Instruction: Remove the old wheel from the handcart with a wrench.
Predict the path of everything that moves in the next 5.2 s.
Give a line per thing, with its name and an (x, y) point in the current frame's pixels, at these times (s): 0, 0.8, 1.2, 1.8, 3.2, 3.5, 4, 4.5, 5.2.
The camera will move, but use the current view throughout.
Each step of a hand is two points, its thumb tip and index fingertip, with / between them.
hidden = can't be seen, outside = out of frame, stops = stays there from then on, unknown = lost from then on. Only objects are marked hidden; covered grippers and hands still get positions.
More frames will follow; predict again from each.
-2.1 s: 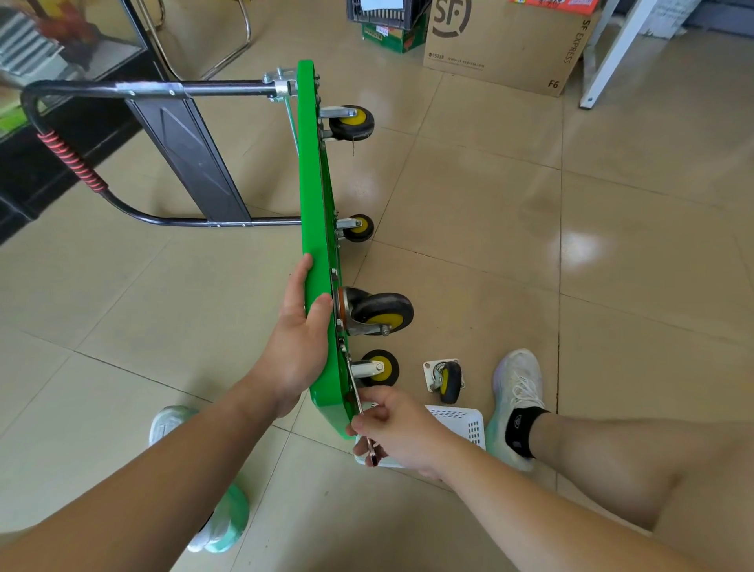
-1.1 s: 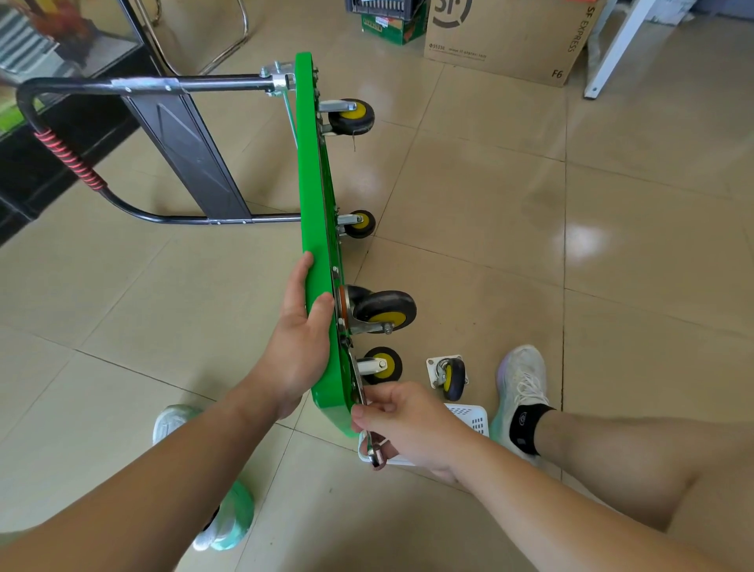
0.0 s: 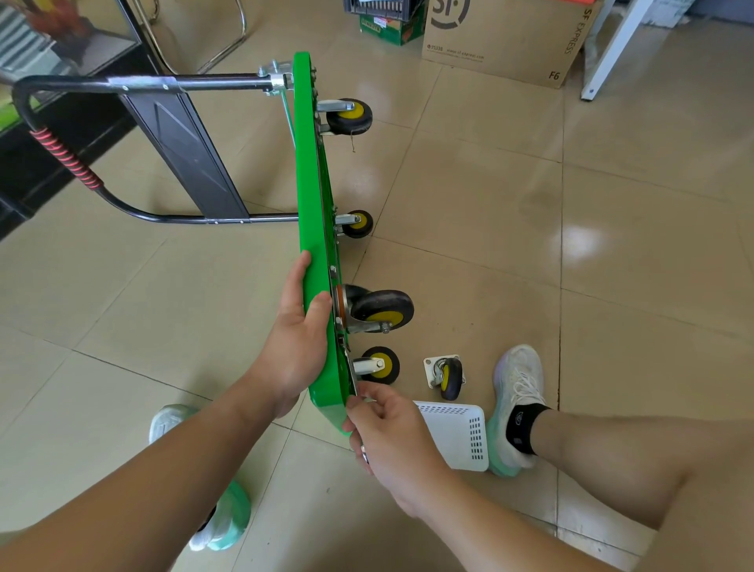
silver wrench: (355, 392) (355, 390) (355, 393) (359, 393) (363, 398) (356, 395) (356, 379) (371, 406) (358, 395)
right hand: (351, 400)/(339, 388) (350, 391)/(334, 393) (347, 398)/(338, 388) (357, 408)/(345, 393) (360, 408)/(351, 393) (350, 399)/(340, 391) (357, 386)/(345, 371) (371, 414)/(359, 402) (355, 396)/(345, 390)

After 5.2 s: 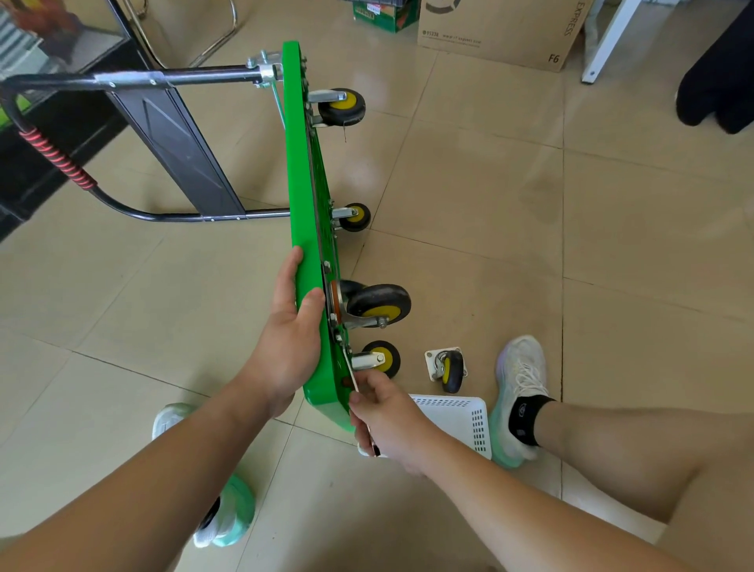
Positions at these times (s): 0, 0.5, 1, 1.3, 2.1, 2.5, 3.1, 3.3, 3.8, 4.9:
silver wrench: (356, 392) (370, 364) (369, 400) (359, 399) (373, 362) (366, 393) (354, 388) (362, 391) (360, 406) (433, 372)
right hand: (353, 393)/(342, 386) (371, 384)/(355, 373) (362, 400)/(350, 389) (352, 395)/(341, 396) (371, 391)/(358, 378) (366, 403)/(352, 398) (355, 395)/(339, 394) (362, 396)/(346, 390) (361, 401)/(345, 401) (428, 408)/(429, 409)

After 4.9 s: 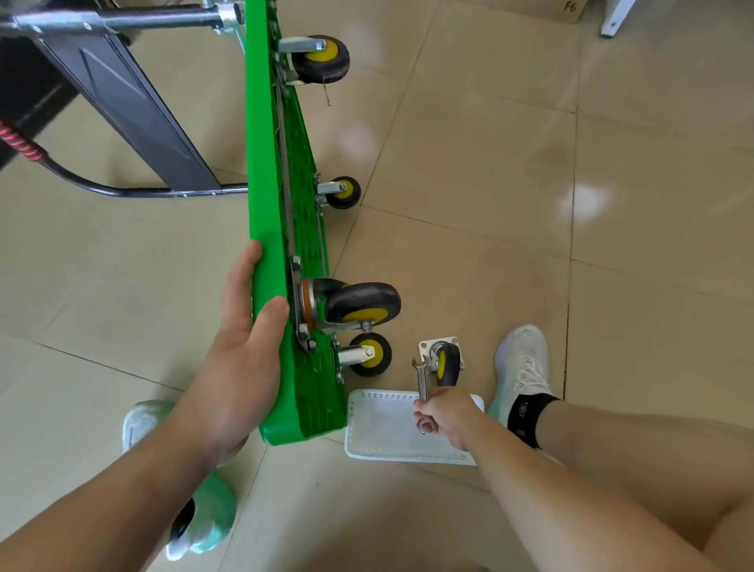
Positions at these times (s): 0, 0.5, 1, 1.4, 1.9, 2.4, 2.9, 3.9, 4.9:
silver wrench: (423, 389) (431, 408) (435, 419) (431, 463) stops
right hand: (420, 410)/(421, 411) (428, 426)/(424, 421) (439, 428)/(436, 426) (367, 371)/(363, 378) (311, 336)/(310, 355) (308, 342)/(303, 349) (304, 340)/(300, 346) (305, 336)/(300, 346) (306, 342)/(302, 352)

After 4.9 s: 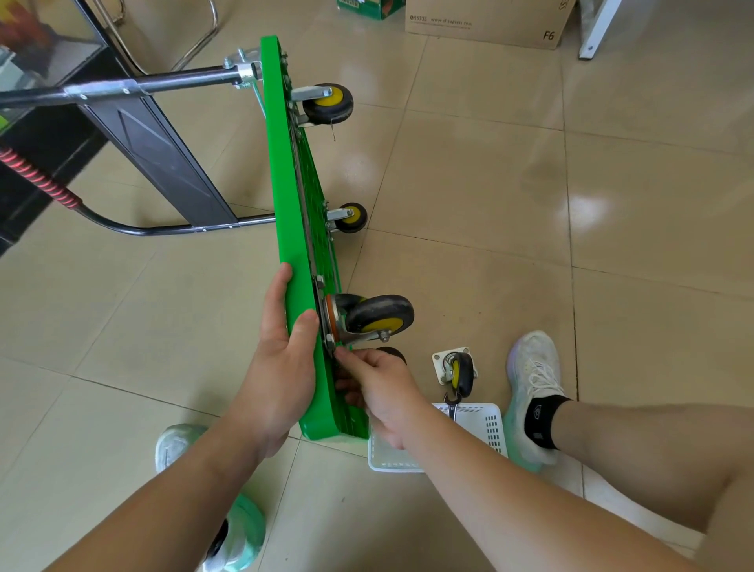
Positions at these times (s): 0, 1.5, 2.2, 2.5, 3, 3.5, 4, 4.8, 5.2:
small steel hex nut: (337, 353) (339, 351) (391, 386) (409, 420) (393, 419) (378, 417) stops
left hand: (306, 307)/(291, 256) (310, 309)/(292, 257) (310, 305)/(289, 256) (305, 306)/(289, 258) (306, 305)/(291, 254) (310, 305)/(292, 255) (313, 308)/(296, 258) (313, 317)/(301, 253) (313, 321)/(299, 255)
right hand: (332, 353)/(329, 362) (335, 351)/(330, 358) (388, 392)/(384, 387) (411, 429)/(414, 417) (366, 378)/(365, 373) (359, 269)/(356, 265) (329, 280)/(327, 280) (323, 296)/(324, 292) (320, 291)/(325, 297)

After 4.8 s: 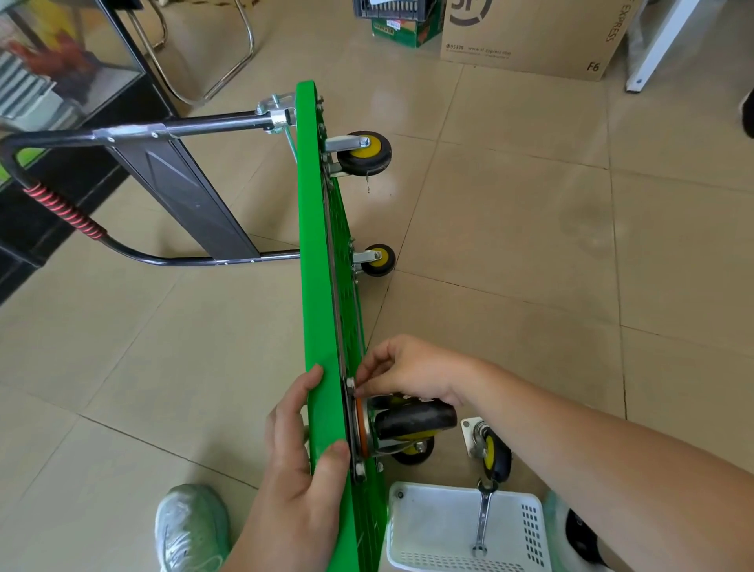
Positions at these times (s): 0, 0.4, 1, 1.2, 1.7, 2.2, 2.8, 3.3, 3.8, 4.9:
small steel hex nut: (358, 388) (358, 388) (357, 389) (357, 389) (358, 387) (358, 388) (481, 418) (411, 530) stops
left hand: (342, 451)/(332, 370) (341, 456)/(329, 371) (341, 453)/(328, 371) (346, 456)/(327, 368) (348, 455)/(329, 368) (341, 453)/(333, 369) (348, 430)/(323, 363) (340, 430)/(323, 360) stops
right hand: (351, 392)/(352, 384) (348, 386)/(353, 388) (348, 387)/(349, 386) (349, 392)/(352, 386) (350, 382)/(353, 390) (356, 395)/(355, 380) (483, 445)/(483, 424) (465, 549)/(465, 531) (388, 390)/(378, 376) (347, 382)/(345, 376)

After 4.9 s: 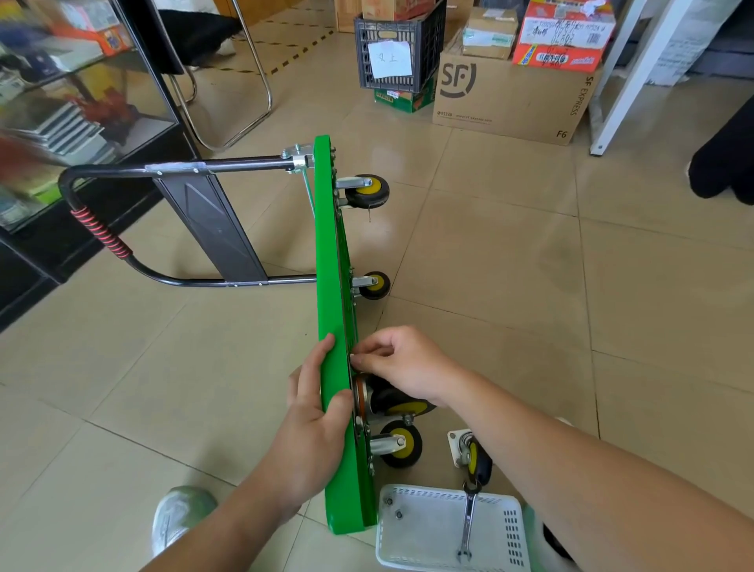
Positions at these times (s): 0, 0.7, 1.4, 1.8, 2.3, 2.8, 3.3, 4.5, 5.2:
small steel hex nut: (353, 357) (353, 357) (354, 358) (356, 355) (442, 401) (451, 530) hidden (443, 546) (443, 546)
left hand: (345, 384)/(335, 330) (347, 383)/(337, 329) (346, 386)/(334, 329) (345, 385)/(334, 329) (343, 385)/(332, 332) (345, 385)/(331, 333) (342, 383)/(331, 331) (340, 385)/(332, 330) (352, 386)/(358, 336)
right hand: (350, 356)/(348, 354) (350, 361)/(348, 346) (351, 361)/(348, 348) (355, 366)/(351, 349) (438, 411)/(438, 391) (445, 543)/(447, 529) (388, 454)/(385, 457) (357, 422)/(354, 414) (355, 429)/(355, 412)

